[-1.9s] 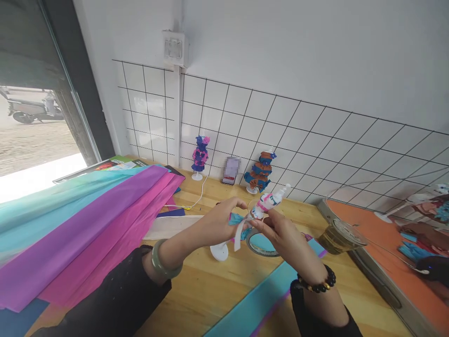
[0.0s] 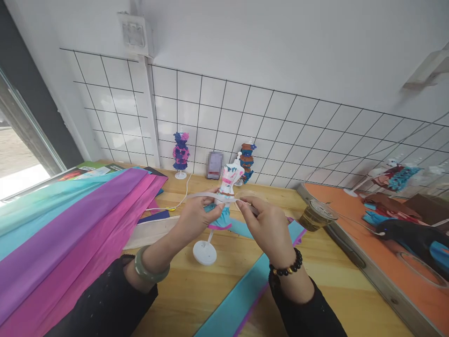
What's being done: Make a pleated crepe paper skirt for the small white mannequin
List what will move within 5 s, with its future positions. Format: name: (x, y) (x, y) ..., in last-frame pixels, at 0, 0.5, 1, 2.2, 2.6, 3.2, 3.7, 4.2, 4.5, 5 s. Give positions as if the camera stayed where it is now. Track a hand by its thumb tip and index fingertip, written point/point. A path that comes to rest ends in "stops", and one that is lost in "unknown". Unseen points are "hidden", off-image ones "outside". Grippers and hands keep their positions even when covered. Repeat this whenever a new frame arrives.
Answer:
small white mannequin with blue skirt: (223, 201) (225, 204) (222, 207) (229, 203) (221, 207) (210, 205) (198, 216) (198, 219) (197, 218) (196, 212)
roll of white double-sided tape: (243, 208) (241, 217) (240, 226) (245, 225) (233, 227) (229, 233) (215, 239) (208, 241) (212, 243) (204, 243)
left hand: (225, 205)/(229, 201) (225, 208)/(228, 204) (216, 194)/(219, 212) (214, 201)/(220, 180) (222, 209)/(224, 182) (216, 208)/(224, 185) (206, 220)/(218, 201) (205, 223)/(217, 201) (205, 221)/(215, 200) (204, 216)/(210, 209)
right hand: (241, 202)/(239, 198) (236, 203)/(233, 201) (232, 208)/(229, 210) (239, 205)/(234, 209) (229, 210)/(229, 221) (226, 212)/(222, 211) (214, 244)/(212, 233) (209, 247)/(204, 249) (209, 258)/(203, 258) (296, 293)/(291, 295)

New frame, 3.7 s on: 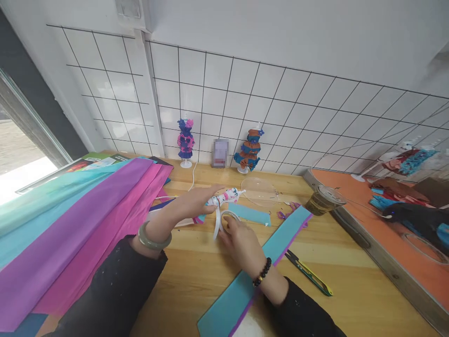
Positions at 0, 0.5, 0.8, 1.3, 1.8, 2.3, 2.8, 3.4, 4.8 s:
small white mannequin with blue skirt: (209, 202) (209, 205) (207, 204) (207, 199) (209, 198) (209, 196) (209, 196) (207, 193) (219, 194)
roll of white double-sided tape: (229, 223) (226, 225) (229, 227) (221, 227) stops
small black thread snips: (292, 256) (292, 256) (292, 256) (295, 261) (281, 235) (231, 209) (222, 204) (223, 208) (314, 254)
left hand: (217, 206)/(228, 188) (216, 209)/(227, 188) (216, 207)/(224, 186) (215, 202)/(219, 195) (216, 200)/(224, 194) (217, 199)/(226, 194) (216, 198)/(225, 195) (212, 194)/(221, 190) (222, 188)/(227, 179)
right hand: (225, 228)/(222, 218) (222, 231)/(216, 233) (221, 241)/(216, 241) (303, 270)/(298, 272) (292, 241)/(286, 238) (233, 209)/(239, 221) (224, 204)/(229, 215) (223, 207)/(226, 211) (309, 255)/(313, 252)

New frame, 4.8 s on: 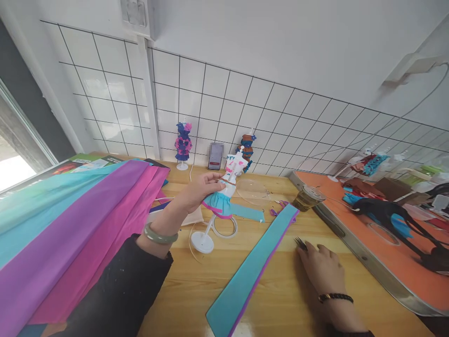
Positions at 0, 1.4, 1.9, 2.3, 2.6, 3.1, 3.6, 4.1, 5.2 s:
small white mannequin with blue skirt: (223, 192) (199, 169) (205, 169) (211, 174) (208, 176) (204, 174) (207, 176) (211, 176) (183, 163)
roll of white double-sided tape: (224, 226) (227, 192) stops
long blue crepe paper strip with purple edge: (258, 257) (258, 257) (258, 257) (260, 253) (260, 234) (255, 210) (259, 207) (259, 209) (242, 194)
left hand: (227, 186)/(229, 179) (197, 167)/(196, 153) (203, 168)/(200, 155) (211, 173)/(208, 153) (210, 174)/(207, 155) (207, 170)/(201, 155) (207, 174)/(217, 176) (219, 177)/(221, 174) (191, 161)/(193, 165)
right hand: (299, 245)/(301, 243) (230, 197)/(228, 199) (239, 251)/(235, 244) (232, 287)/(232, 287) (230, 241)/(232, 243) (233, 190)/(230, 193) (239, 187)/(237, 188) (236, 189)/(235, 190) (242, 196)/(242, 200)

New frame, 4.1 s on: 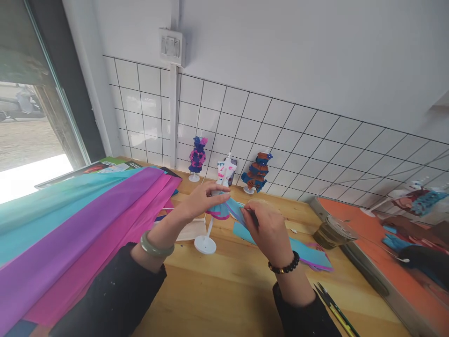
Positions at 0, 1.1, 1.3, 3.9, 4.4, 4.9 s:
small white mannequin with blue skirt: (220, 193) (193, 176) (192, 176) (179, 168) stops
long blue crepe paper strip with purple edge: (270, 239) (253, 217) (253, 211) (217, 235) stops
left hand: (228, 195)/(231, 192) (202, 175)/(203, 179) (199, 172)/(200, 176) (190, 166)/(190, 170) stops
right hand: (245, 211)/(244, 212) (252, 218)/(252, 223) (261, 215)/(263, 223) (342, 254)/(335, 247) (342, 240)/(337, 236) unknown

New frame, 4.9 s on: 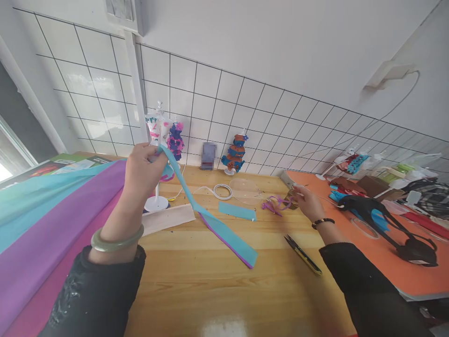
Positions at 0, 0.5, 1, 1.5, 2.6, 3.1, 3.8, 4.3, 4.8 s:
small white mannequin with blue skirt: (158, 156) (162, 157) (172, 162) (152, 158) (202, 187) (220, 191) (211, 185) (213, 185) (214, 187)
long blue crepe paper strip with purple edge: (203, 213) (203, 214) (202, 216) (181, 182) (277, 220) (272, 235) (248, 218) (242, 215) (239, 212)
left hand: (168, 154)/(169, 160) (172, 156)/(174, 161) (180, 161)/(183, 165) (169, 159)/(169, 163) (210, 182)/(209, 187) (228, 195)/(226, 202) (217, 183)/(220, 186) (217, 189)/(221, 181) (221, 190)/(216, 164)

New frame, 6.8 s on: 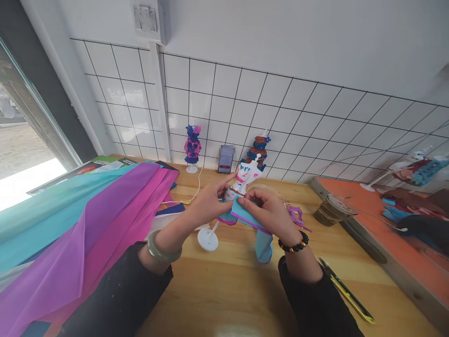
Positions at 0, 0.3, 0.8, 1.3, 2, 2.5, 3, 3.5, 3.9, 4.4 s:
small white mannequin with blue skirt: (233, 198) (233, 198) (233, 196) (228, 194) (231, 194) (232, 195) (234, 195) (234, 195) (231, 198) (223, 196)
long blue crepe paper strip with purple edge: (260, 229) (261, 230) (257, 228) (255, 225) (254, 225) (254, 224) (256, 225) (256, 225) (256, 226) (226, 214)
left hand: (237, 203)/(238, 173) (233, 201)/(240, 174) (237, 197)/(236, 172) (233, 195)/(235, 171) (234, 197)/(236, 170) (235, 198)/(236, 171) (237, 198)/(238, 172) (238, 196)/(239, 173) (239, 196)/(235, 175) (232, 189)/(230, 188)
right hand: (239, 199)/(246, 207) (240, 200)/(247, 208) (239, 202)/(244, 207) (240, 202)/(240, 204) (242, 201)/(236, 204) (241, 201)/(238, 204) (242, 199)/(244, 202) (241, 198)/(246, 204) (240, 200)/(246, 202) (231, 206)/(224, 204)

